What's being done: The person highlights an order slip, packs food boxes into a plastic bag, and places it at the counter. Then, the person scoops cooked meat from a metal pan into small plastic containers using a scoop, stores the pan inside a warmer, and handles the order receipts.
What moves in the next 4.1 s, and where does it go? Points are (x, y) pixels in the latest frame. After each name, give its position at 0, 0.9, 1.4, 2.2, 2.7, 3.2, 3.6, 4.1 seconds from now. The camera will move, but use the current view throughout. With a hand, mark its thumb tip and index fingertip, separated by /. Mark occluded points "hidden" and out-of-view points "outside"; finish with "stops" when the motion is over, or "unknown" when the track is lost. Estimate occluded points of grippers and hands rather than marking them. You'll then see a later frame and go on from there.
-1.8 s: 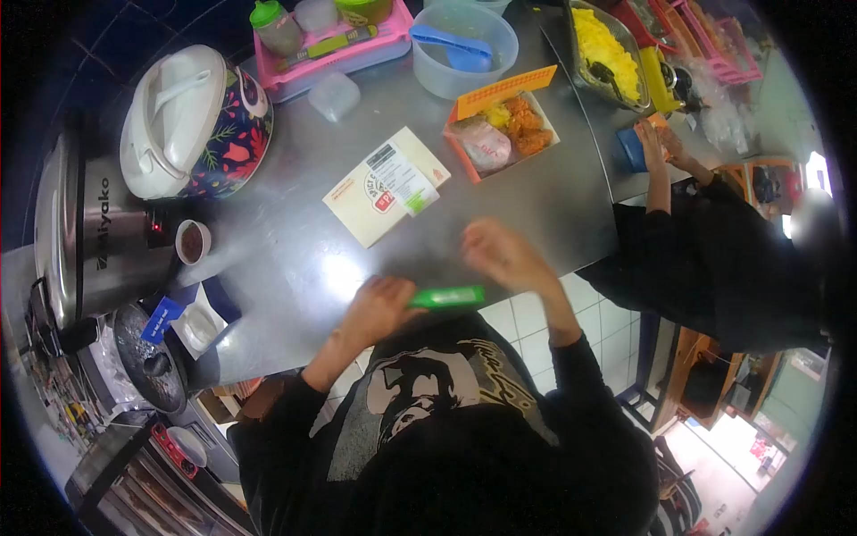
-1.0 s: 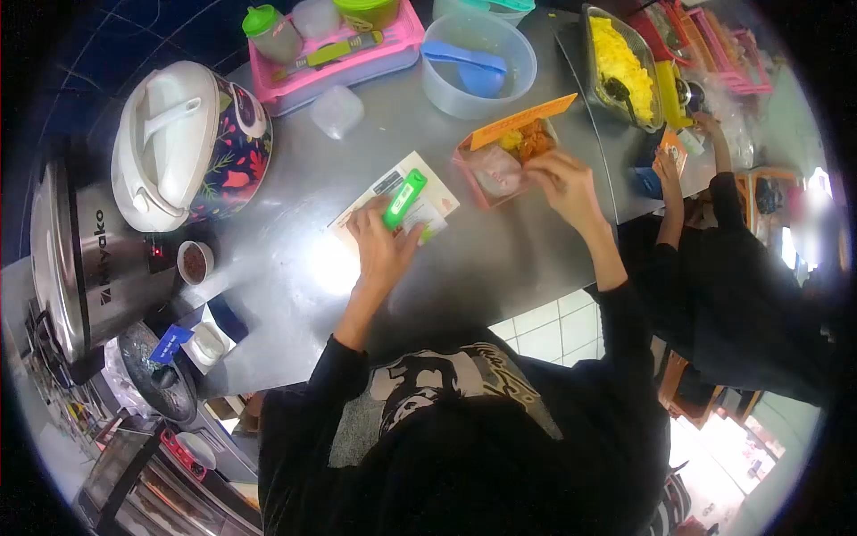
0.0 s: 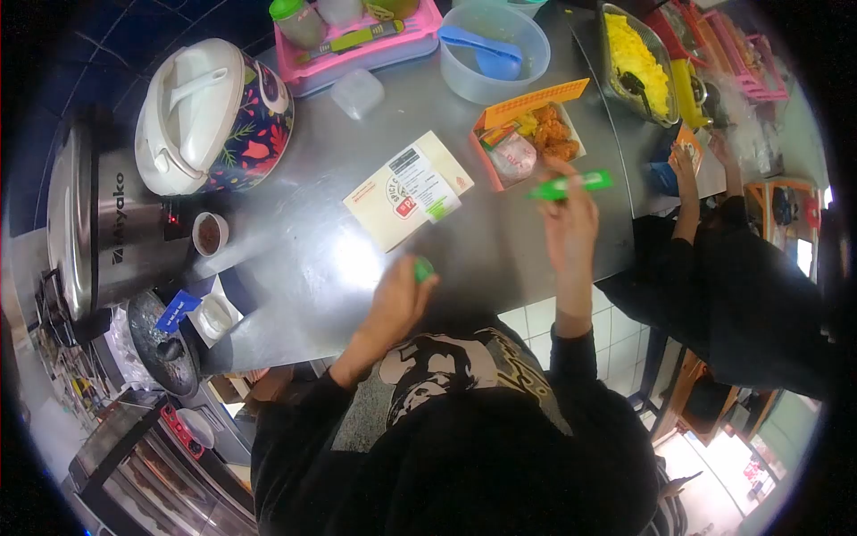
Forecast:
green highlighter: (576, 185) (456, 192) (453, 197) (466, 192) (468, 195) (479, 204) (485, 255) (581, 223)
green highlighter cap: (423, 271) (390, 199) (390, 199) (392, 199) (394, 201) (404, 208) (423, 272) (563, 241)
left hand: (435, 284)/(423, 269) (426, 213)/(399, 174) (425, 214)/(396, 175) (426, 214)/(398, 174) (428, 214)/(399, 178) (422, 213)/(404, 188) (429, 267)/(421, 251) (516, 253)/(513, 213)
right hand: (569, 177)/(558, 176) (444, 193)/(448, 186) (446, 196)/(451, 187) (455, 192)/(460, 183) (456, 195)/(459, 187) (465, 200)/(470, 191) (475, 259)/(479, 246) (578, 226)/(579, 220)

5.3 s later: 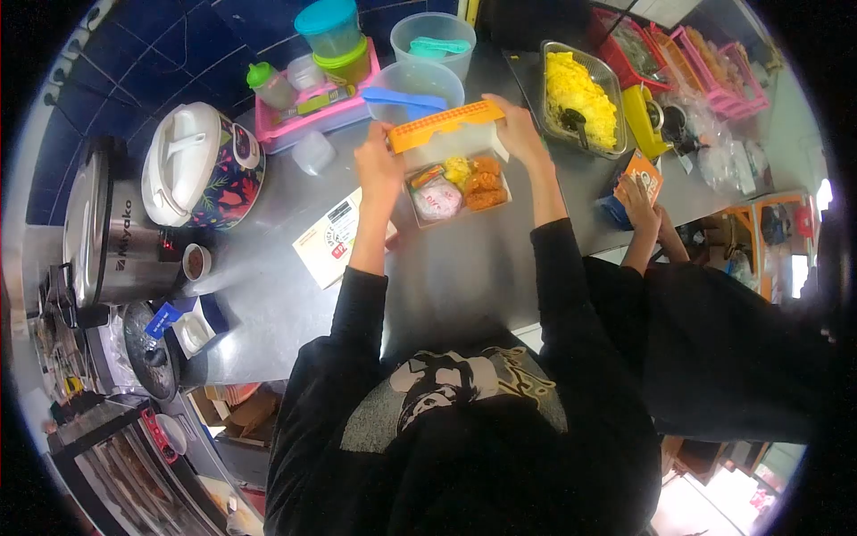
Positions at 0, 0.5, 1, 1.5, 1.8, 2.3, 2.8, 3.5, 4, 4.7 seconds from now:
orange and white 'joy in every bite' food box: (455, 177) (458, 180) (459, 261) (459, 266) (459, 274) (461, 268) (449, 309) (421, 329) stops
left hand: (398, 143)/(394, 128) (404, 173)/(400, 147) (415, 280)/(407, 255) (416, 260)/(410, 245) (420, 254)/(411, 248) (442, 263)/(428, 233) (443, 314)/(441, 290) (406, 330)/(412, 303) (412, 306)/(412, 297) (406, 314)/(412, 307)
right hand: (495, 119)/(487, 96) (504, 157)/(500, 130) (516, 271)/(507, 254) (500, 269)/(505, 239) (498, 264)/(505, 240) (500, 260)/(508, 244) (459, 305)/(474, 284) (427, 334)/(432, 305) (422, 333)/(432, 309) (423, 328)/(431, 309)

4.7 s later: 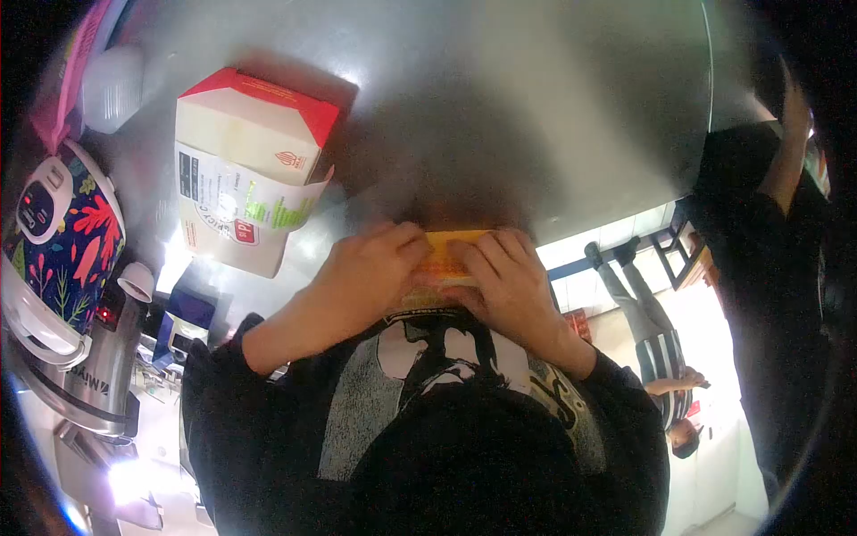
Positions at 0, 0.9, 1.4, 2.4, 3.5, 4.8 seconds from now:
left hand: (416, 279)/(422, 252) (429, 286)/(427, 256) (431, 287)/(418, 251) (433, 284)/(428, 254) (431, 287)/(424, 264) (426, 287)/(417, 248)
right hand: (452, 292)/(460, 250) (456, 288)/(457, 252) (462, 283)/(462, 253) (472, 281)/(472, 258) (443, 246)/(445, 235) (482, 280)/(482, 253)

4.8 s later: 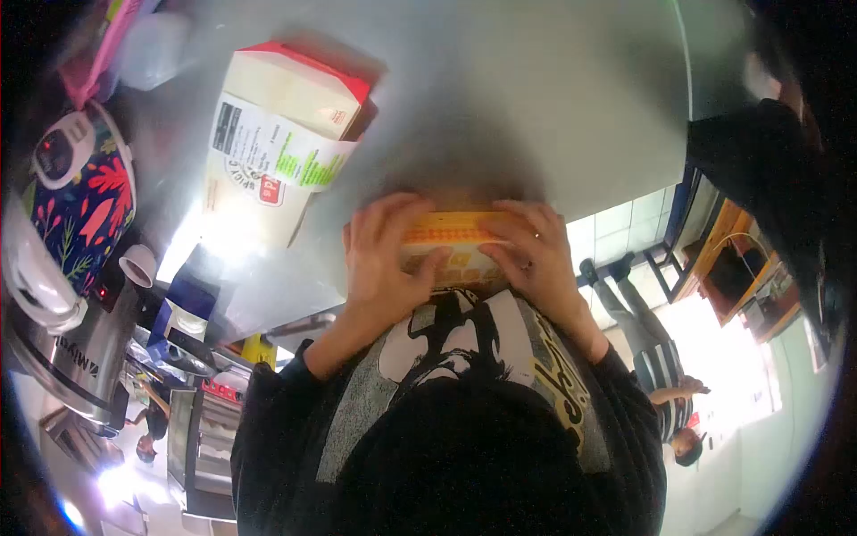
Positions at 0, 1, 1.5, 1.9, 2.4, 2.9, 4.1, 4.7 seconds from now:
orange and white 'joy in every bite' food box: (455, 247) (643, 225) (651, 143) (716, 108) (722, 99) (753, 141) (711, 79) (609, 51)
left hand: (438, 257)/(432, 216) (639, 278)/(615, 180) (642, 223)/(619, 146) (715, 181)/(694, 115) (713, 178)/(697, 108) (756, 250)/(706, 106) (748, 180)/(682, 102) (638, 70)/(572, 53)
right hand: (492, 250)/(492, 223) (691, 322)/(696, 262) unknown

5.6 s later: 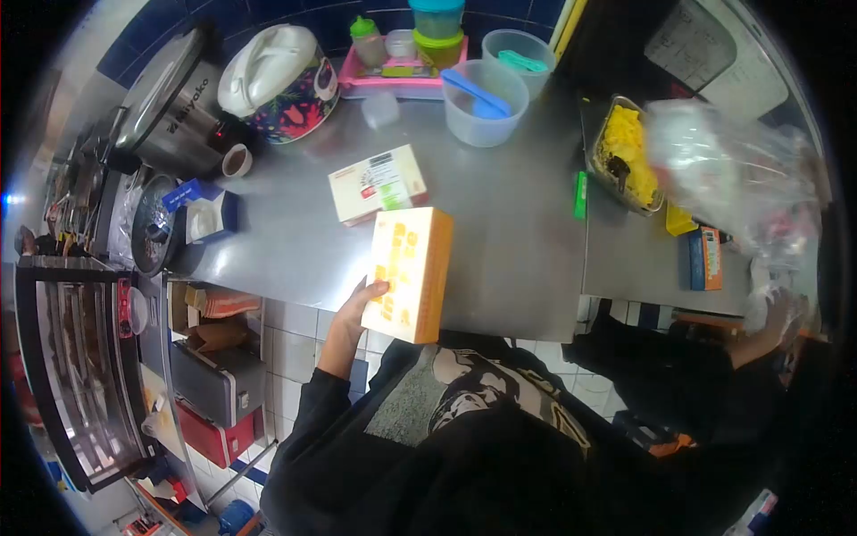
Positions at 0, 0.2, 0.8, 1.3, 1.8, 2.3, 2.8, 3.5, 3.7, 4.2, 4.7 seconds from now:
orange and white 'joy in every bite' food box: (408, 275) (335, 270) (388, 276) (576, 282) (484, 119) (453, 223) (463, 260) (419, 234) (425, 237) (410, 264) hidden
white and red food box with order slip: (378, 184) (378, 184) (378, 184) (378, 184) (378, 184) (378, 184) (378, 184) (375, 165) (388, 91) (466, 253) (459, 261)
clear plastic bag: (730, 181) (580, 216) (535, 230) (467, 251) (436, 250) (443, 217) (448, 236) (411, 234) (438, 239) (446, 243) (456, 261)
left hand: (386, 284)/(396, 271) (303, 286)/(325, 275) (314, 282)/(413, 231) (445, 243)/(467, 169) (400, 164)/(414, 123) (423, 153)/(426, 100) (407, 204)/(410, 140) (383, 270)/(393, 232) (371, 212)/(374, 173) (405, 175)/(395, 119) (391, 164)/(393, 108)
right hand: (758, 247)/(757, 239) (679, 188)/(672, 173) (579, 231)/(551, 182) (632, 324)/(602, 286) (472, 188)/(484, 142) (461, 269)/(489, 222) (491, 295)/(513, 262) (376, 191)/(341, 134) (370, 127)/(371, 19) (433, 287)/(476, 213) (501, 362)/(526, 309)

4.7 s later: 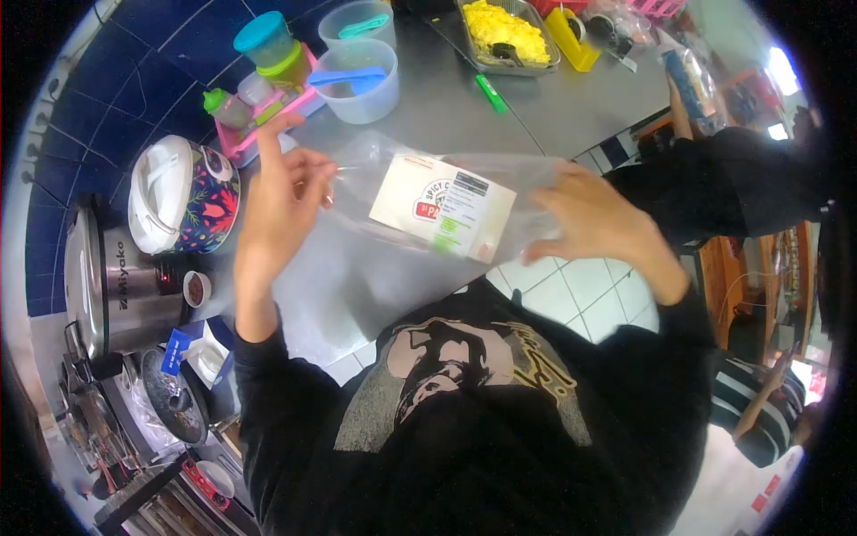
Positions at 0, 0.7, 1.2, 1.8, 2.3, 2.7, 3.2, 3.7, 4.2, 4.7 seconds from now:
orange and white 'joy in every bite' food box: hidden hidden hidden (588, 130) (506, 132) (486, 149) (507, 117) (512, 116) (497, 109) hidden
white and red food box with order slip: (443, 206) (492, 220) (506, 165) (563, 129) (463, 136) (444, 158) (469, 127) (476, 130) (471, 127) (486, 117)
clear plastic bag: (443, 204) (477, 215) (499, 182) (570, 131) (480, 125) (462, 146) (485, 116) (489, 118) (476, 122) (485, 127)
left hand: (328, 168)/(296, 121) (472, 249)/(420, 177) (487, 154)/(485, 158) (534, 111)/(541, 81) (453, 113)/(431, 115) (439, 151)/(411, 127) (469, 114)/(464, 116) (467, 123)/(466, 118) (460, 144)/(446, 123) (471, 128)/(463, 114)
right hand: (543, 259)/(527, 201) (467, 189)/(427, 157) (499, 248)/(501, 198) (521, 75)/(513, 36) (604, 8)/(603, 8) (597, 18)/(597, 15) (596, 19)/(598, 14) (608, 17)/(610, 17) (607, 13)/(608, 13) (484, 68)/(476, 63)

